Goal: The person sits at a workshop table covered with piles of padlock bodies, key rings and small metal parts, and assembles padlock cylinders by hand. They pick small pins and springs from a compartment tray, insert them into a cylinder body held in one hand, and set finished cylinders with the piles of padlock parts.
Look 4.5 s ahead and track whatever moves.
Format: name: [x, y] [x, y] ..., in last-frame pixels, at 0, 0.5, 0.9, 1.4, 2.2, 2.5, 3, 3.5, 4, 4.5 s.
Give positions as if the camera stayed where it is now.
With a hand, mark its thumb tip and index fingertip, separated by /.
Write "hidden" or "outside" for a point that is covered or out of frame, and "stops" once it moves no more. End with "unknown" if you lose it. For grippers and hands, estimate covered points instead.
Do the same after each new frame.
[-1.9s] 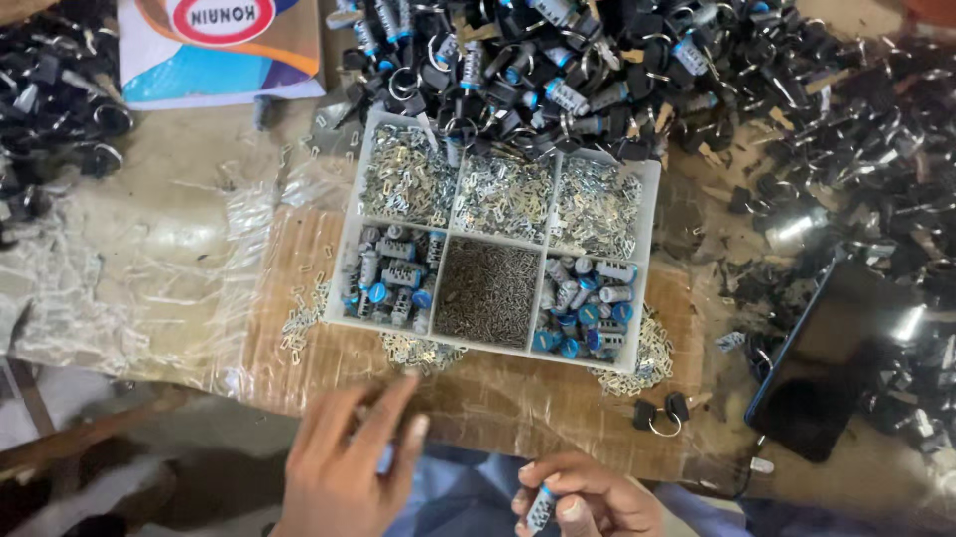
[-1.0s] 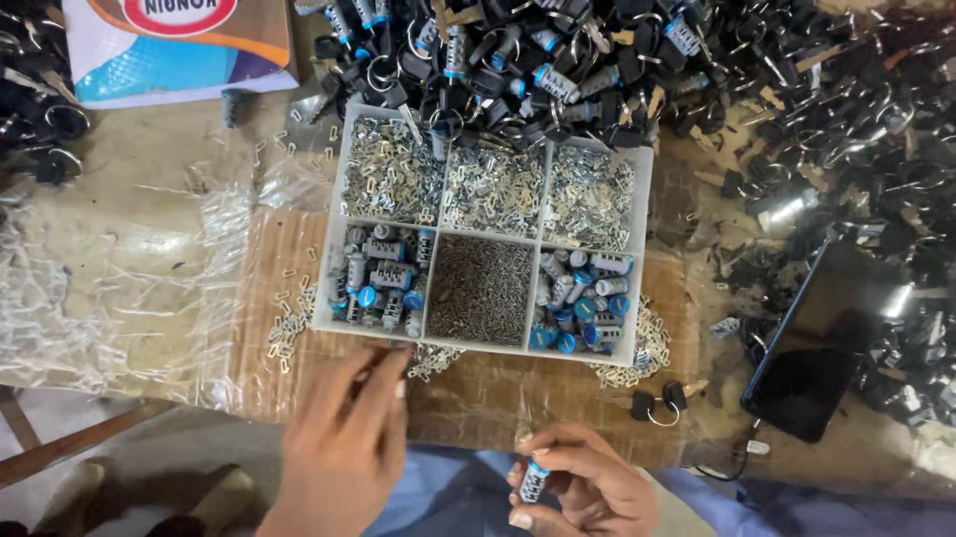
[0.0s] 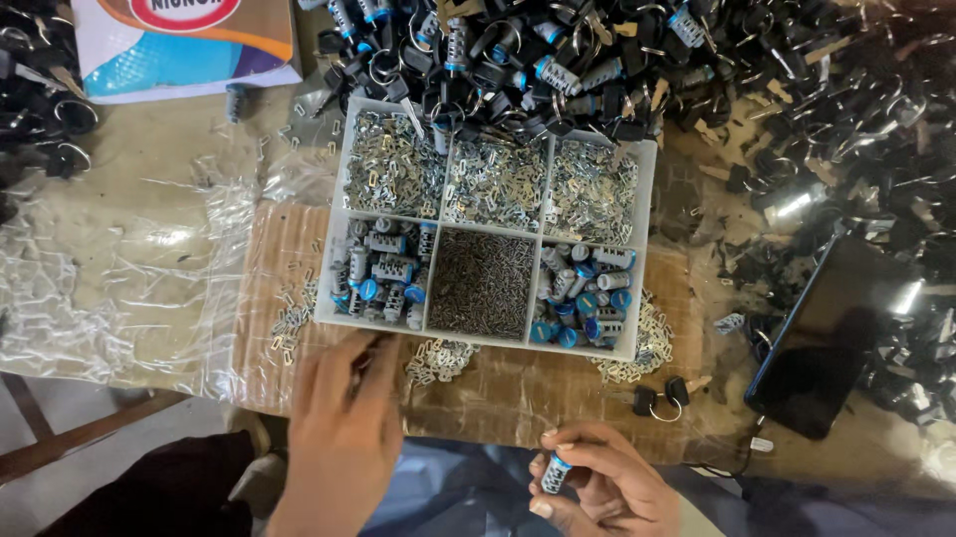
grey lock cylinder with blue cap: [556, 473] [569, 456] [576, 448] [591, 428] [597, 409] [595, 403] [590, 390] [594, 348] [599, 305] [532, 227]
clear six-compartment parts tray: [488, 228] [488, 228] [488, 228] [488, 228] [488, 228] [488, 228] [488, 228] [501, 145] [455, 100] outside
small heap of brassy lock wafers: [291, 321] [291, 321] [291, 321] [311, 314] [377, 290] [396, 253] stops
left hand: [392, 384]/[399, 333] [431, 379]/[449, 322] [420, 374]/[439, 323] [343, 263]/[378, 213] [379, 349]/[385, 286] [347, 352]/[348, 283] [356, 315]/[373, 250] [338, 178]/[302, 84] [256, 152]/[243, 78] [490, 359]/[474, 287]
right hand: [545, 500]/[560, 450] [549, 489]/[566, 440] [553, 482]/[573, 432] [566, 462]/[584, 416] [572, 449]/[589, 402] [573, 442]/[587, 396] [566, 438]/[578, 391] [565, 415]/[585, 365] [555, 388]/[587, 335] [501, 379]/[549, 323]

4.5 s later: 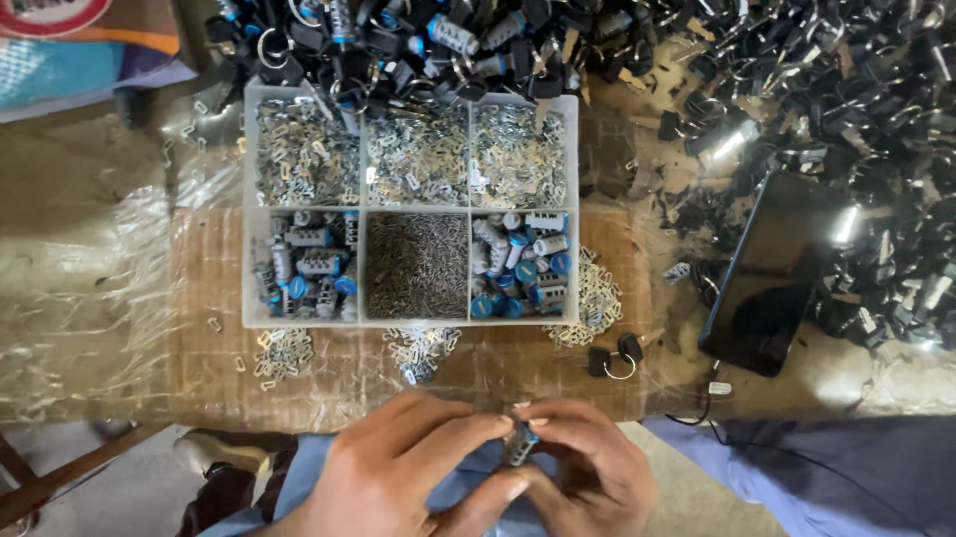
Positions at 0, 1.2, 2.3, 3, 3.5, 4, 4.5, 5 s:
grey lock cylinder with blue cap: [520, 445] [22, 60] stops
clear six-compartment parts tray: [414, 209] [414, 209] [414, 209] [414, 209] [414, 209] [414, 209] [253, 126] [259, 117]
larger heap of silver lock wafers: [593, 304] [593, 304] [515, 291] [492, 284] [479, 290] [474, 297] [402, 252] [402, 252]
left hand: [503, 482]/[485, 431] [506, 481]/[509, 424] [439, 393]/[445, 313] [434, 391]/[446, 306] [426, 392]/[441, 303] [372, 396]/[408, 306] [240, 324]/[262, 250] [275, 321]/[262, 236]
right hand: [512, 470]/[541, 426] [558, 456]/[585, 410] [554, 320]/[503, 241] [530, 343]/[477, 254] [528, 297]/[486, 210] [555, 331]/[506, 249] [449, 234]/[460, 182] [454, 224]/[457, 167]

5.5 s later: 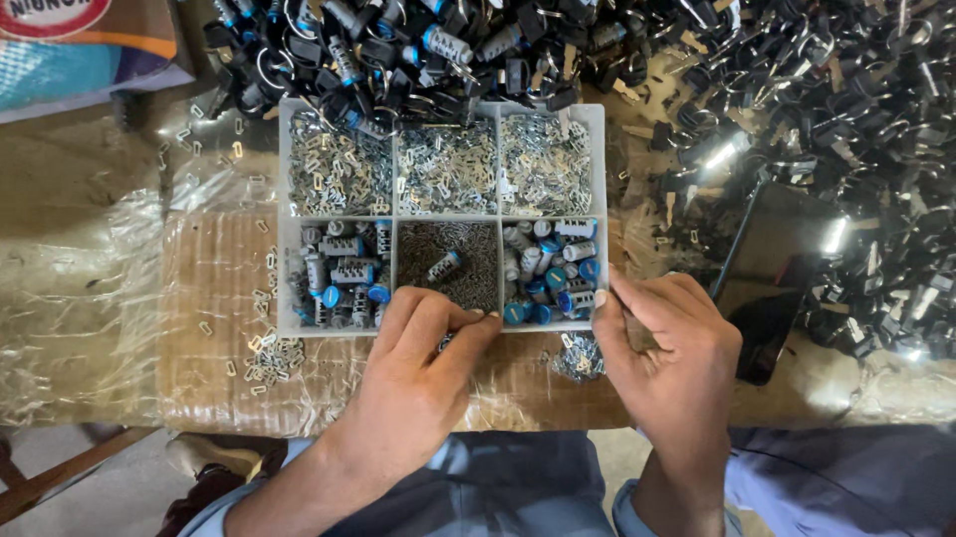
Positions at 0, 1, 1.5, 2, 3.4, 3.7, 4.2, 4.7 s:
clear six-compartment parts tray: [447, 216] [470, 215] [496, 211] [501, 214] [500, 211] [515, 207] [532, 210] [538, 208]
small heap of brassy lock wafers: [273, 358] [273, 358] [273, 358] [273, 358] [273, 358] [273, 358] [372, 335] [430, 322]
small heap of silver lock wafers: [448, 366] [448, 366] [448, 366] [458, 346] [533, 323] stops
left hand: [462, 365]/[492, 314] [334, 337]/[295, 289] [339, 317]/[337, 263] [410, 380]/[411, 323] [435, 387]/[431, 350] [337, 274]/[330, 223] [331, 395]/[346, 319] [351, 378]/[343, 321]
right hand: [609, 299]/[613, 263] [613, 321]/[628, 275] [643, 303]/[647, 269] [650, 304]/[648, 296] [651, 301]/[651, 291] [660, 299]/[660, 293] [671, 296]/[670, 293] [676, 291]/[674, 288]

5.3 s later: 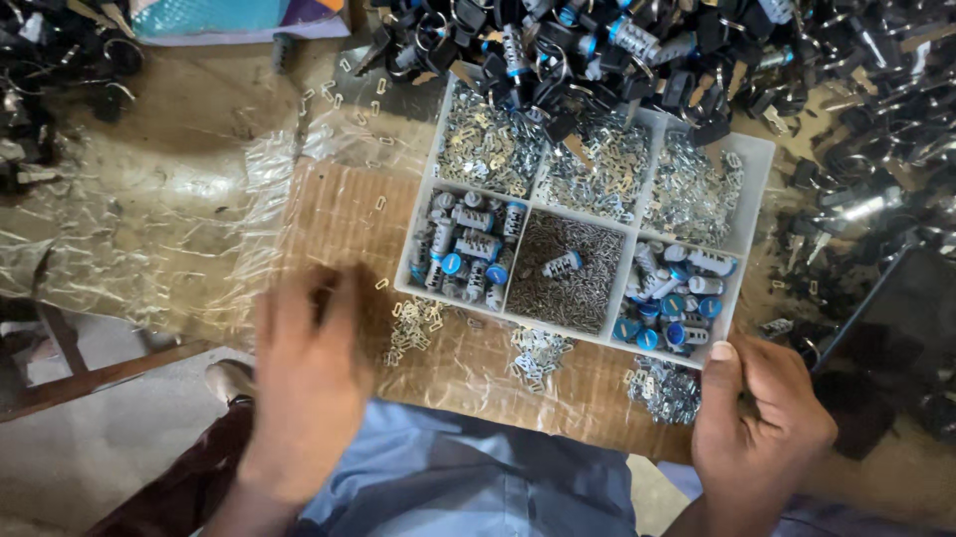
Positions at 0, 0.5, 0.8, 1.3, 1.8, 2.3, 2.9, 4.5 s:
grey lock cylinder with blue cap: [562, 264] [562, 264] [562, 264] [562, 264] [562, 264] [563, 236] [662, 510] [661, 484]
small heap of brassy lock wafers: [412, 327] [412, 327] [412, 327] [442, 308] [492, 348] stops
left hand: [350, 338]/[350, 262] [337, 352]/[343, 280] [408, 365]/[410, 306] [467, 386]/[488, 342] [478, 291]/[497, 244] [566, 244]/[576, 219] [689, 519]/[718, 478] unknown
right hand: [720, 347]/[719, 349] [734, 352]/[732, 339] [734, 349]/[732, 344] [727, 343]/[729, 333] [760, 352]/[780, 323] [620, 453]/[622, 435] [709, 535]/[692, 486] [702, 505]/[697, 470]

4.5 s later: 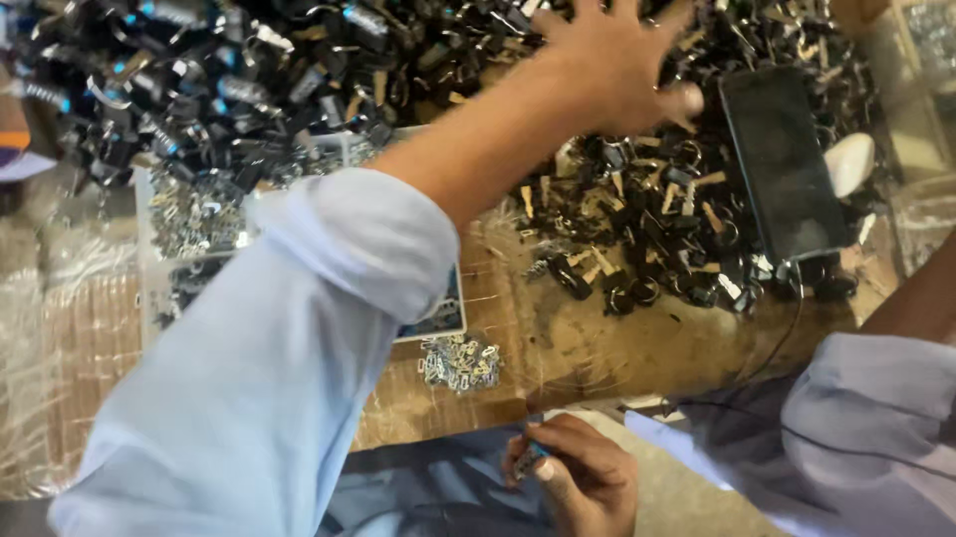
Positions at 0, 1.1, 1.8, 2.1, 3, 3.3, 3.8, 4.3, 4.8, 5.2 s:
grey lock cylinder with blue cap: [529, 459] [486, 480] [465, 503] [534, 490] [548, 501] [501, 513] [490, 508] [467, 492] [449, 504] [442, 503]
pair of black-headed keys on a ring: hidden [284, 507] [349, 523] [397, 487] [519, 394] stops
right hand: [545, 467]/[536, 433] [503, 475]/[490, 452] [489, 502]/[474, 478] [561, 485]/[542, 456] [563, 500]/[557, 466] outside/[497, 484] outside/[487, 476] [457, 528]/[460, 471] outside/[437, 484] [429, 536]/[436, 474]

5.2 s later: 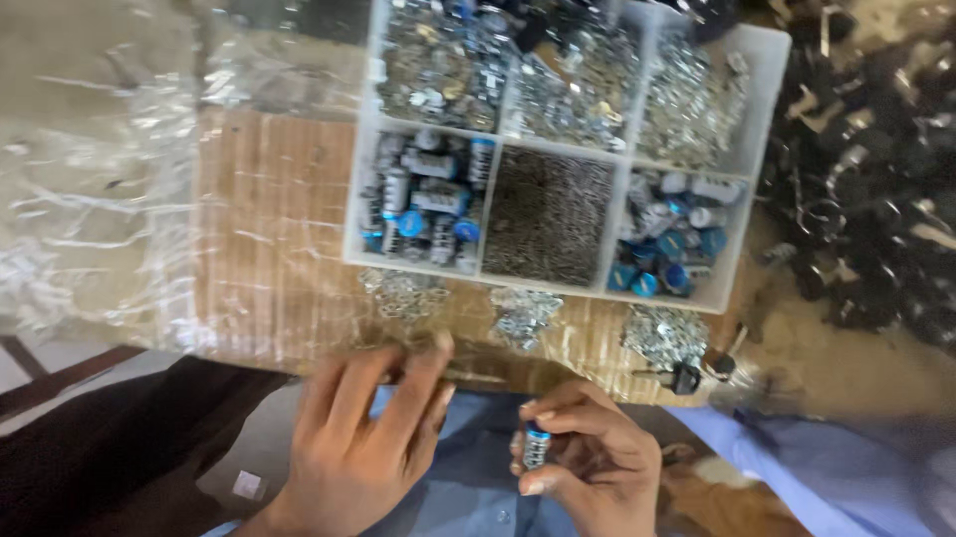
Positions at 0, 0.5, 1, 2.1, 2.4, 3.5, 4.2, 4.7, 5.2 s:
grey lock cylinder with blue cap: [535, 447] [528, 450] [539, 450] [562, 443] [566, 434] [613, 455] [585, 430] [564, 468] [604, 440]
left hand: [438, 384]/[434, 333] [428, 391]/[431, 340] [420, 397]/[436, 362] [467, 401]/[475, 380] [531, 446]/[537, 440] [547, 397]/[590, 354] [575, 451]/[582, 439] [564, 468]/[589, 431] [551, 441]/[575, 396]
right hand: [519, 479]/[541, 419] [518, 488]/[536, 432] [526, 479]/[547, 419] [546, 476]/[576, 423] [552, 469]/[576, 415] [595, 488]/[627, 437] [568, 461]/[598, 412] [558, 492]/[584, 443] [587, 467]/[620, 419]

